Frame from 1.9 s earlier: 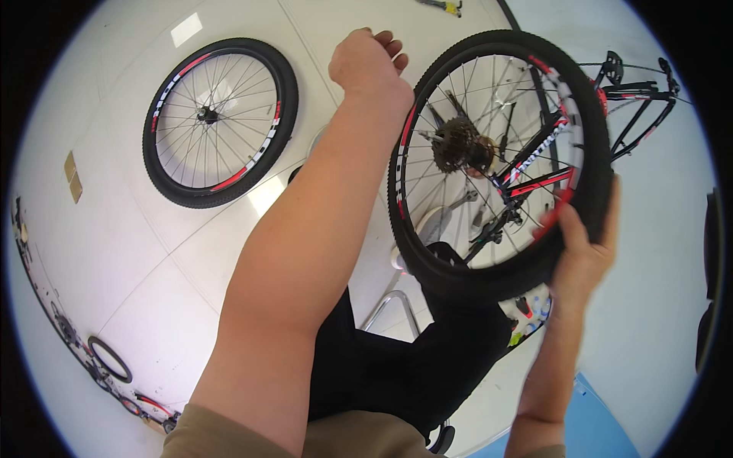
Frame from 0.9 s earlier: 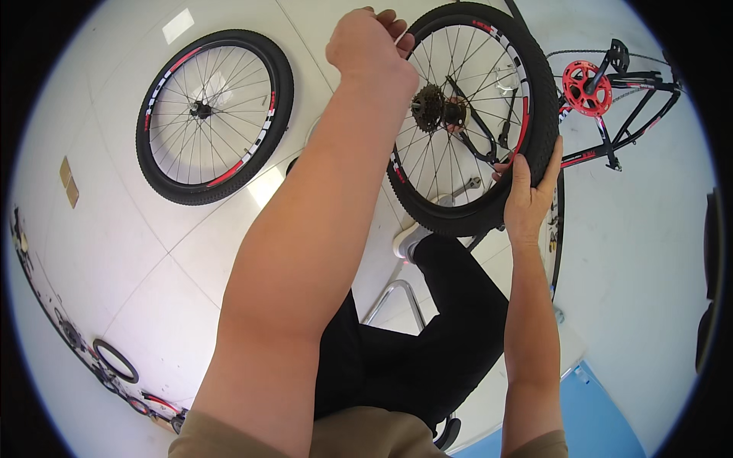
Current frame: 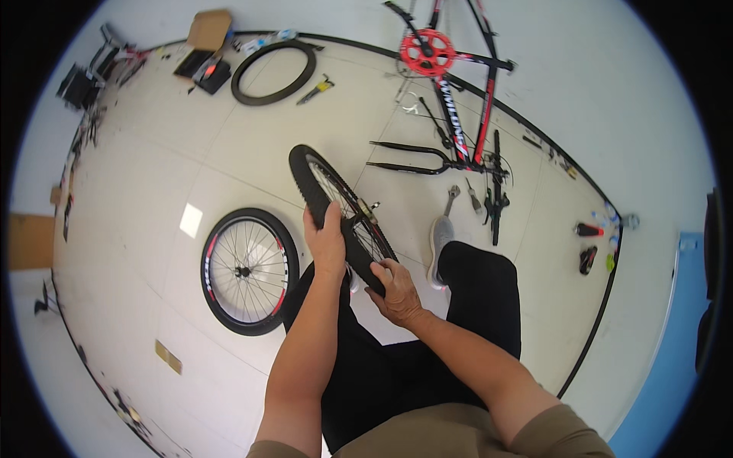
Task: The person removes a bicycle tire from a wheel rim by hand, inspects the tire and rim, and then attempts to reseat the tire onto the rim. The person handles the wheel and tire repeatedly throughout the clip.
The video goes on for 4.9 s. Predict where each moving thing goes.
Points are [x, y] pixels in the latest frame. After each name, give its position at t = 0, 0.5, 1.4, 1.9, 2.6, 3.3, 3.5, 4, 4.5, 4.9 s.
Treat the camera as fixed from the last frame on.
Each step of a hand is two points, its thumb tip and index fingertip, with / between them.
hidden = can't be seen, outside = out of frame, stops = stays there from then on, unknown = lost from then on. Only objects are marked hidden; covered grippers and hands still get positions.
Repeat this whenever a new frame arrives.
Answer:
rear bicycle wheel with cassette: [346, 218] [374, 251] [369, 259] [380, 260] [374, 256] [377, 255] [376, 255] [378, 257] [375, 255] [372, 250]
left hand: [331, 203]/[321, 199] [363, 247]/[355, 237] [369, 271]/[357, 257] [376, 267]/[365, 258] [371, 265]/[359, 252] [370, 265]/[358, 252] [370, 265]/[358, 251] [371, 265]/[360, 253] [365, 265]/[355, 252] [357, 260]/[350, 250]
right hand: [370, 290]/[371, 262] [513, 246]/[453, 241] [542, 333]/[535, 326] [537, 339]/[530, 330] [531, 334]/[525, 324] [528, 336]/[523, 326] [528, 336]/[523, 326] [527, 336]/[522, 326] [522, 339]/[516, 331] [513, 341]/[509, 331]

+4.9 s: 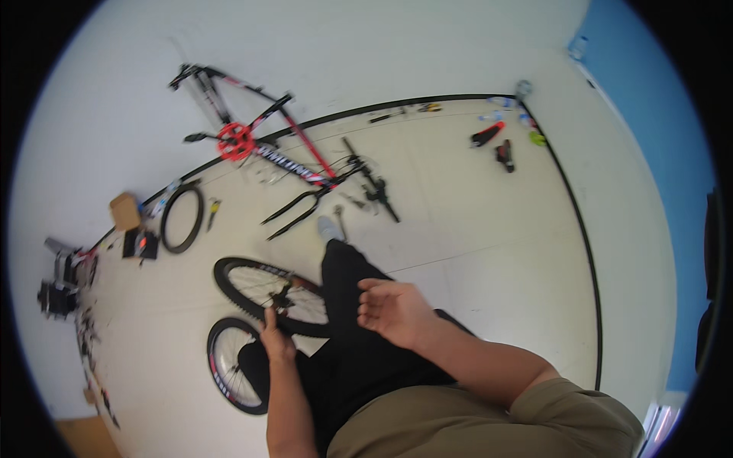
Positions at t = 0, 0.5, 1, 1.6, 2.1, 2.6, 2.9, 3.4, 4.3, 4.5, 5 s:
rear bicycle wheel with cassette: [277, 297] [277, 297] [278, 297] [278, 296] [274, 303] [274, 301] [277, 302] [276, 302] [265, 298] [258, 301] [261, 304]
left hand: [266, 310]/[266, 306] [263, 308]/[267, 306] [262, 306]/[269, 305] [266, 308]/[271, 303] [278, 304]/[277, 303] [278, 302]/[279, 302] [276, 307]/[276, 307] [274, 307]/[275, 307] [278, 302]/[270, 306] [267, 302]/[263, 303] [233, 306]/[234, 302]
right hand: [370, 291]/[362, 286] [366, 292]/[358, 287] [362, 291]/[353, 287] [364, 291]/[357, 287] [387, 281]/[374, 277] [388, 279]/[375, 275] [384, 282]/[371, 278] [382, 286]/[370, 281] [385, 283]/[373, 279] stops

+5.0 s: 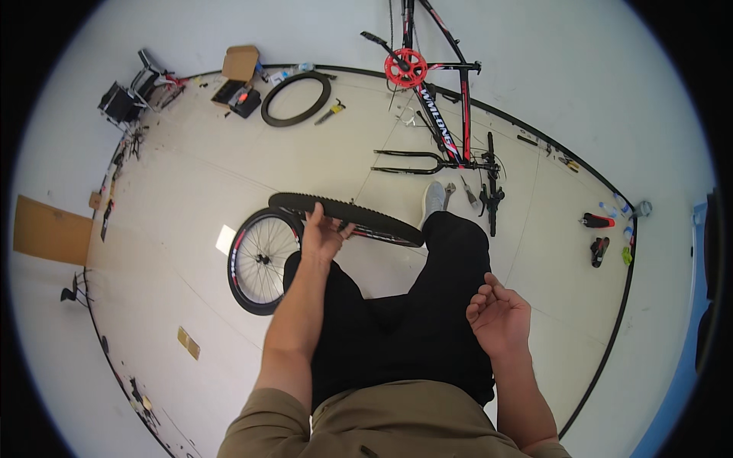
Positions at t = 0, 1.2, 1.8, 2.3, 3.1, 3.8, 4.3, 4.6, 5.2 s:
rear bicycle wheel with cassette: [347, 220] [348, 209] [394, 213] [515, 258] [436, 205] [404, 193] [474, 236] [506, 264] [541, 324]
left hand: [320, 204]/[320, 201] [349, 189]/[345, 196] [352, 207]/[352, 205] [341, 208]/[344, 208] [335, 207]/[339, 206] [337, 206]/[341, 205] [335, 206]/[339, 206] [329, 209]/[332, 209] [330, 211]/[331, 211]
right hand: [499, 287]/[490, 275] [425, 196]/[430, 184] [456, 222]/[453, 205] [567, 274]/[561, 255] [475, 190]/[481, 159] [431, 182]/[435, 164] [516, 275]/[542, 225] [529, 293]/[549, 245] [578, 360]/[579, 352]

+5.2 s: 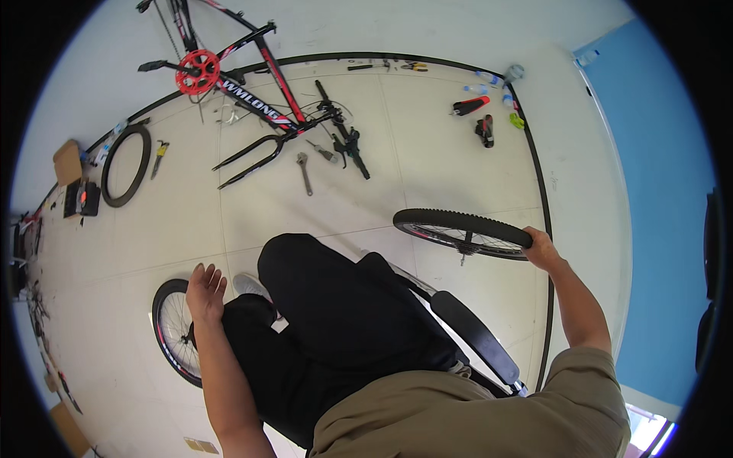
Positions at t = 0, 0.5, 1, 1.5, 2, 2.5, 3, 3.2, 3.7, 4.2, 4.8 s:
rear bicycle wheel with cassette: [465, 235] [401, 224] [363, 225] [352, 201] [342, 199] [330, 174] [312, 161] [297, 164] [321, 154] [346, 182] [385, 189]
left hand: [200, 266]/[203, 262] [204, 262]/[208, 258] [200, 256]/[206, 251] [203, 256]/[207, 251] [209, 257]/[212, 252] [209, 256]/[213, 252] [211, 253]/[215, 248] stops
right hand: [524, 248]/[520, 239] [396, 225]/[389, 187] [389, 220]/[378, 201] [397, 189]/[389, 163] [378, 183]/[373, 163] [354, 147]/[354, 131] [338, 138]/[344, 121] [326, 139]/[334, 121] [353, 134]/[361, 116] [388, 161]/[389, 141] [447, 188]/[443, 160]

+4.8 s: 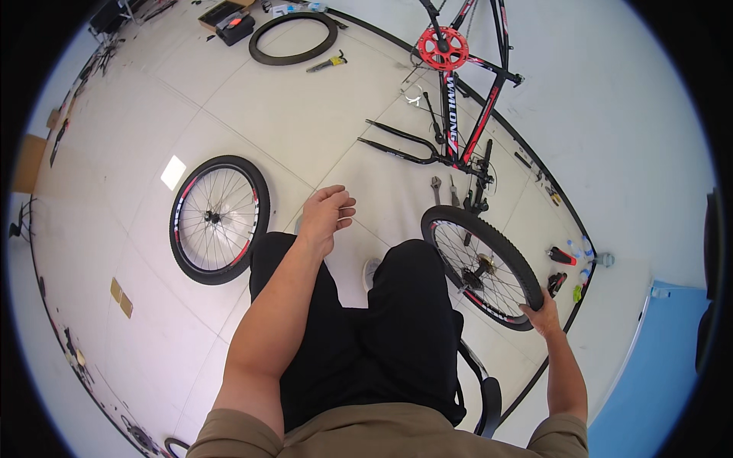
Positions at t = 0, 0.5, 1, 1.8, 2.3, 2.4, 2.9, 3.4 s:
rear bicycle wheel with cassette: [481, 268] [431, 223] [403, 198] [372, 179] [362, 167] [357, 165] [393, 190] [479, 290]
left hand: [344, 195]/[343, 190] [343, 194]/[342, 191] [348, 190]/[348, 187] [359, 190]/[354, 181] [344, 184]/[344, 181] [345, 184]/[345, 181] [336, 189]/[335, 184] [310, 188]/[309, 184]
right hand: [521, 305]/[533, 285] [443, 219]/[467, 179] [419, 191]/[436, 169] [415, 201]/[429, 179] [410, 186]/[423, 164] [405, 180]/[418, 161] [451, 230]/[457, 210] [519, 332]/[524, 314]

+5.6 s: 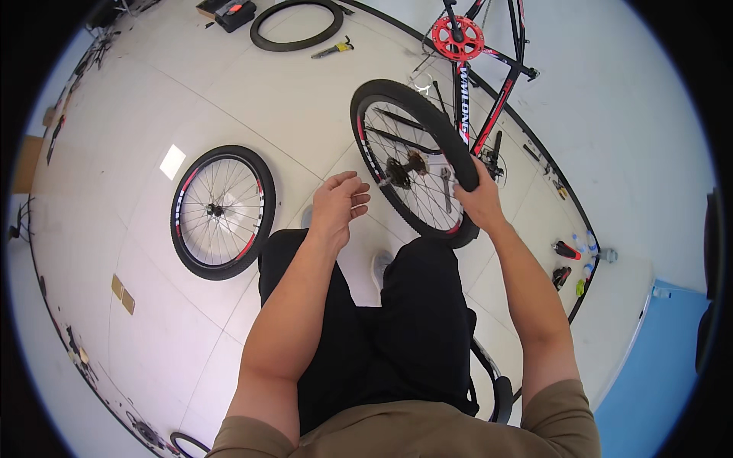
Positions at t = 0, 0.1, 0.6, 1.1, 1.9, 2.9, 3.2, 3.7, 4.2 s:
rear bicycle wheel with cassette: [413, 164] [416, 164] [480, 264] [502, 310] [406, 207] [338, 136] [331, 114] [424, 163] [495, 194]
left hand: [358, 178]/[357, 174] [357, 178]/[356, 174] [350, 185]/[347, 179] [348, 185]/[346, 180] [384, 177]/[350, 166] [398, 176]/[395, 169] [387, 168]/[384, 166] [364, 165]/[362, 163] [343, 209]/[338, 202]
right hand: [452, 183]/[464, 152] [462, 186]/[474, 157] [517, 302]/[527, 276] [528, 323]/[531, 298] [464, 282]/[477, 238] [354, 124]/[352, 87] [323, 71]/[322, 50] [498, 231]/[525, 198] [511, 165]/[525, 146]

